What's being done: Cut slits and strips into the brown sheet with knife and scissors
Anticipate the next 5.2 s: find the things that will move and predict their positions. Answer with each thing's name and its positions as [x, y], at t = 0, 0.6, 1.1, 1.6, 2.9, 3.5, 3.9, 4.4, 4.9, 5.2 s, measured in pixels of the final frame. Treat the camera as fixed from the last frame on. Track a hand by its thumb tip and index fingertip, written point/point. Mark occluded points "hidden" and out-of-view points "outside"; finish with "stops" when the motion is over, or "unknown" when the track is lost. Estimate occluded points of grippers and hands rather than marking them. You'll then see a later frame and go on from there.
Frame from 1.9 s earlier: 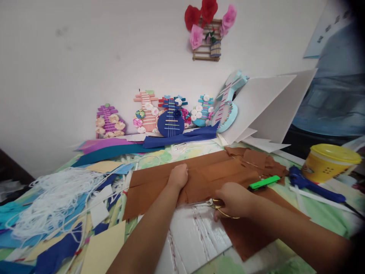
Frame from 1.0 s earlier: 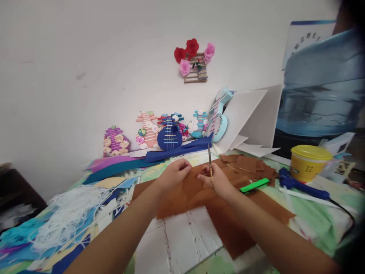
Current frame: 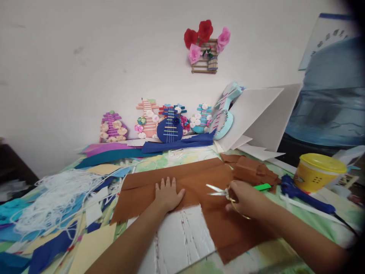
gold-handled scissors: [227, 193] [217, 198] [222, 203] [260, 223] [237, 208] [222, 221] [221, 222] [221, 222] [219, 223] [219, 218]
pale yellow rectangular card: [93, 248] [93, 248] [93, 248] hidden [223, 222] [214, 217] stops
right hand: [227, 205]/[231, 195] [218, 214]/[216, 197] [226, 216]/[224, 202] [245, 233]/[243, 217] [234, 215]/[239, 214] [230, 229]/[217, 211] [229, 230]/[218, 216] [230, 228]/[221, 220] [230, 229]/[218, 218] [227, 224]/[221, 217]

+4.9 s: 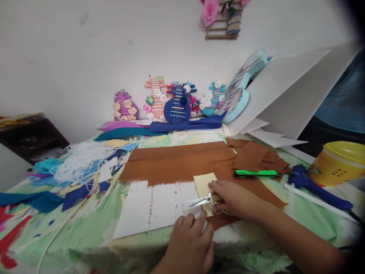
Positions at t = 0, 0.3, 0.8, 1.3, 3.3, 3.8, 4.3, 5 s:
gold-handled scissors: [210, 199] [209, 194] [208, 191] [222, 165] [252, 160] stops
green utility knife: [257, 174] [257, 174] [257, 174] [257, 174] [257, 174] [254, 172] [265, 155] [213, 156]
left hand: [213, 244]/[212, 228] [211, 232]/[215, 213] [217, 228]/[212, 218] [211, 212]/[214, 210] [220, 204]/[215, 197] [219, 204]/[215, 196] [219, 206]/[215, 194] [221, 209]/[215, 195]
right hand: [219, 205]/[210, 194] [217, 201]/[212, 194] [215, 196]/[208, 186] [219, 177]/[226, 175] [255, 175]/[252, 169] [267, 174]/[262, 173] [246, 154]/[244, 156] [199, 171]/[198, 168]

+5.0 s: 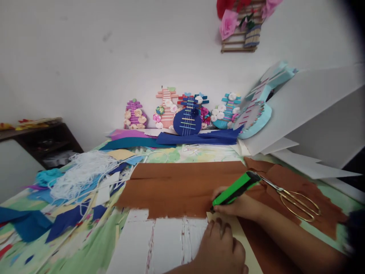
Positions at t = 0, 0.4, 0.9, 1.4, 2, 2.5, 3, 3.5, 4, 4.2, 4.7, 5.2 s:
green utility knife: [235, 190] [234, 180] [233, 185] [235, 190] [240, 199] [241, 198] [246, 197] [247, 198] [245, 201] [245, 200] [243, 199] [240, 196]
pale yellow rectangular card: [233, 242] [233, 240] [233, 245] [235, 249] [238, 249] [237, 247] [234, 242] [238, 248] [237, 246] stops
left hand: [246, 269]/[235, 242] [248, 265]/[234, 243] [248, 273]/[237, 248] [246, 272]/[235, 252] [241, 266]/[232, 250] [238, 256]/[227, 242] [234, 247]/[225, 234] [237, 254]/[226, 242] [234, 248]/[225, 239] stops
right hand: [215, 208]/[214, 201] [213, 204]/[211, 198] [215, 204]/[211, 196] [214, 206]/[211, 198] [216, 201]/[213, 194] [216, 198]/[214, 191] [217, 193]/[215, 186] [217, 193]/[216, 185] [217, 194]/[216, 186] [217, 194]/[215, 185] [216, 195]/[214, 187] [213, 205]/[212, 198]

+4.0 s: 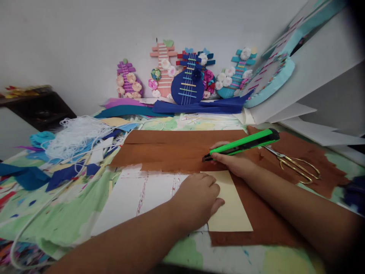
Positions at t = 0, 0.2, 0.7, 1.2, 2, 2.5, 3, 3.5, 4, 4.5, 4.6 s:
green utility knife: [243, 145] [243, 144] [242, 145] [235, 151] stops
right hand: [211, 155]/[211, 149] [211, 155]/[210, 148] [210, 156]/[209, 150] [206, 165]/[206, 160] [206, 165]/[206, 161] [208, 164]/[207, 162] [209, 165]/[208, 163] stops

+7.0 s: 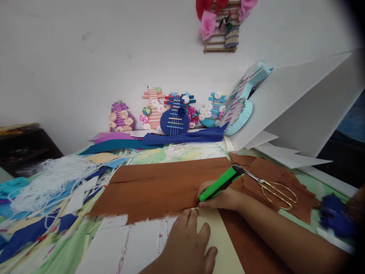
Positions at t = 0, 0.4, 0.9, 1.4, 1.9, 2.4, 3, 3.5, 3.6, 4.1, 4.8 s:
green utility knife: [221, 183] [221, 180] [220, 180] [222, 180] [221, 179] [221, 176] stops
left hand: [214, 252]/[205, 229] [214, 251]/[205, 228] [214, 251]/[205, 229] [214, 250]/[205, 227] [214, 249]/[206, 230] [215, 248]/[207, 230] [214, 249]/[210, 221] stops
right hand: [200, 207]/[200, 201] [201, 202]/[202, 199] [202, 203]/[203, 199] [202, 204]/[203, 197] [204, 204]/[204, 197] [204, 202]/[204, 195] [206, 201]/[206, 194] [207, 200]/[208, 193] [207, 201]/[207, 194] [209, 203]/[209, 195] [211, 201]/[211, 194]

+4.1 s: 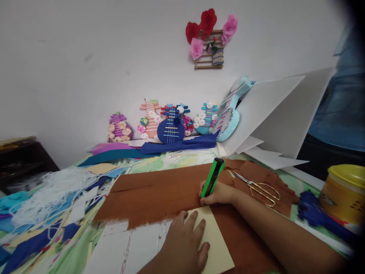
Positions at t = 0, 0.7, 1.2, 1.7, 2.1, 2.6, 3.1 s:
green utility knife: [212, 178] [214, 177] [214, 178] [215, 176] [217, 173] [218, 163] [223, 174]
right hand: [202, 204]/[203, 197] [204, 202]/[204, 196] [206, 203]/[205, 196] [206, 200]/[206, 194] [205, 193]/[207, 190] [198, 182]/[211, 178] [204, 188]/[213, 191]

